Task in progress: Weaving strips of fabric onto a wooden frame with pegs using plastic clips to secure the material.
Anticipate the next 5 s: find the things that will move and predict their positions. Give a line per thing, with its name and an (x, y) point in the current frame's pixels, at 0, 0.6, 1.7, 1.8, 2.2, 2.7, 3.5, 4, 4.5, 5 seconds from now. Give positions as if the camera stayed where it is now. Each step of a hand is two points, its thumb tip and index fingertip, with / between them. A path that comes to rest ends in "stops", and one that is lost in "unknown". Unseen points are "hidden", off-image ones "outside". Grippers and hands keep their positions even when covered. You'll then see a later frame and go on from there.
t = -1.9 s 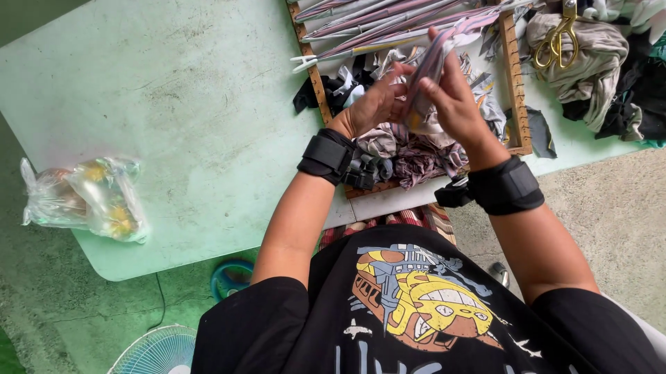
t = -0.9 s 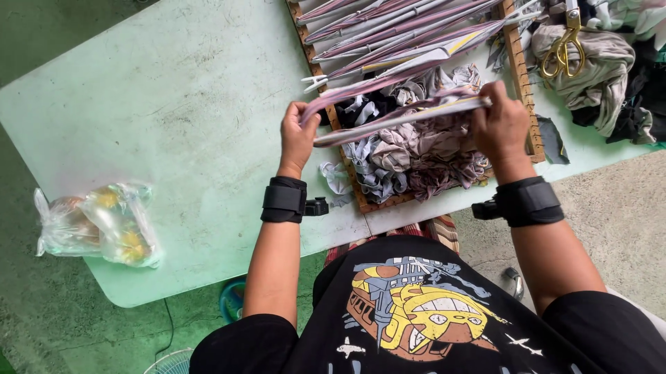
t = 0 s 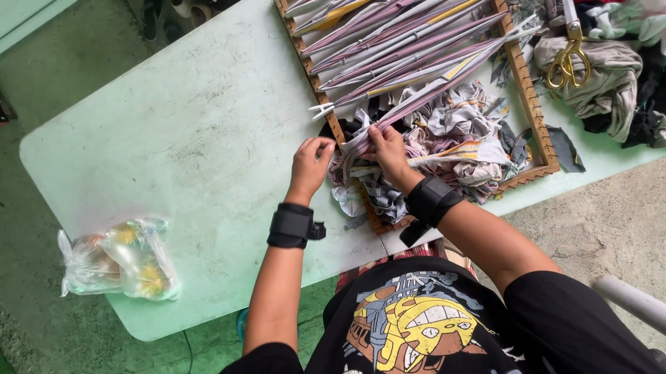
pink and grey striped fabric strip: (390, 118) (401, 127) (363, 114) (363, 113) (361, 105) (346, 115) (347, 121) (353, 119) (346, 126) (352, 134)
left hand: (333, 146)/(331, 143) (372, 117)/(371, 117) (345, 128)/(341, 125) (345, 128)/(341, 127) (337, 116)/(334, 123) (339, 116)/(336, 118) (344, 124)/(342, 130) (358, 134)/(359, 139) (343, 133)/(347, 129) (341, 133)/(342, 125)
right hand: (372, 125)/(368, 131) (382, 145)/(387, 134) (332, 151)/(333, 151) (330, 151)/(332, 151) (336, 141)/(335, 132) (351, 111)/(347, 104) (350, 113)/(348, 112) (354, 109)/(346, 108) (343, 127)/(351, 130) (358, 115)/(356, 107)

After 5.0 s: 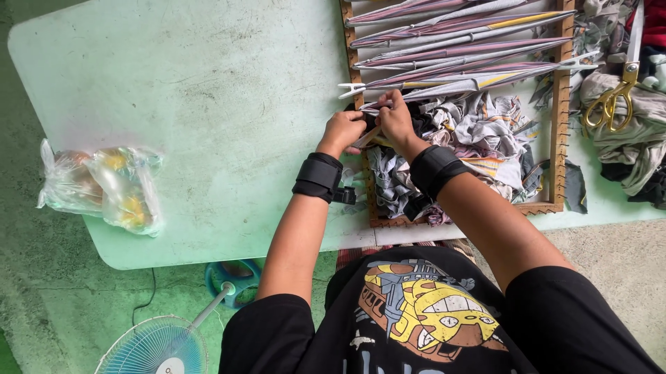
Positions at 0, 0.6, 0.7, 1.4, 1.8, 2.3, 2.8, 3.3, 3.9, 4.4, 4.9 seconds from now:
pink and grey striped fabric strip: (371, 127) (370, 119) (371, 118) (377, 117) (379, 128) (381, 127) (399, 116) (441, 120) (499, 118) (531, 94) (533, 117)
white plastic clip: (353, 89) (351, 98) (352, 100) (349, 117) (363, 115) (365, 120) stops
left hand: (363, 124)/(364, 115) (342, 112)/(341, 91) (342, 113)/(344, 88) (342, 123)/(346, 114) (348, 118)/(355, 111) (365, 148)/(369, 125) (395, 124)/(406, 112) (391, 129)/(395, 123) (443, 171)/(456, 140) (481, 172)/(469, 166) (463, 138)/(464, 123)
right hand: (382, 109)/(381, 100) (372, 116)/(374, 113) (371, 119)/(380, 114) (375, 116)/(380, 113) (378, 111)/(380, 110) (382, 120)/(388, 94) (409, 93)/(396, 87) (483, 152)/(478, 141) (585, 136)/(570, 128) (621, 84)/(621, 95) (664, 112)/(643, 122)

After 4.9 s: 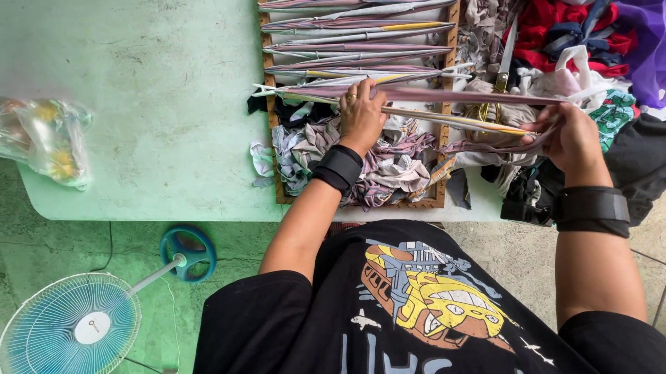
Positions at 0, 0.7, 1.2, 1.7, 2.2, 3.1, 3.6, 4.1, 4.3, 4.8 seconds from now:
pink and grey striped fabric strip: (447, 100) (403, 109) (409, 91) (413, 100) (381, 97) (379, 100) (372, 91) stops
left hand: (383, 115)/(383, 99) (392, 113)/(393, 114) (400, 103)/(395, 107) (401, 101)/(400, 98) (427, 106)/(426, 96) (454, 104)/(451, 99) (447, 88)/(445, 86) (439, 80)/(440, 84) (439, 86)/(440, 87) (434, 85)/(431, 87)
right hand: (561, 105)/(543, 114) (432, 104)/(420, 80) (472, 87)/(473, 87) (431, 127)/(435, 124) (461, 98)/(476, 102) (463, 100)/(480, 108) (460, 89)/(470, 98) (449, 108)/(452, 109) (434, 120)/(431, 117) (446, 111)/(445, 108)

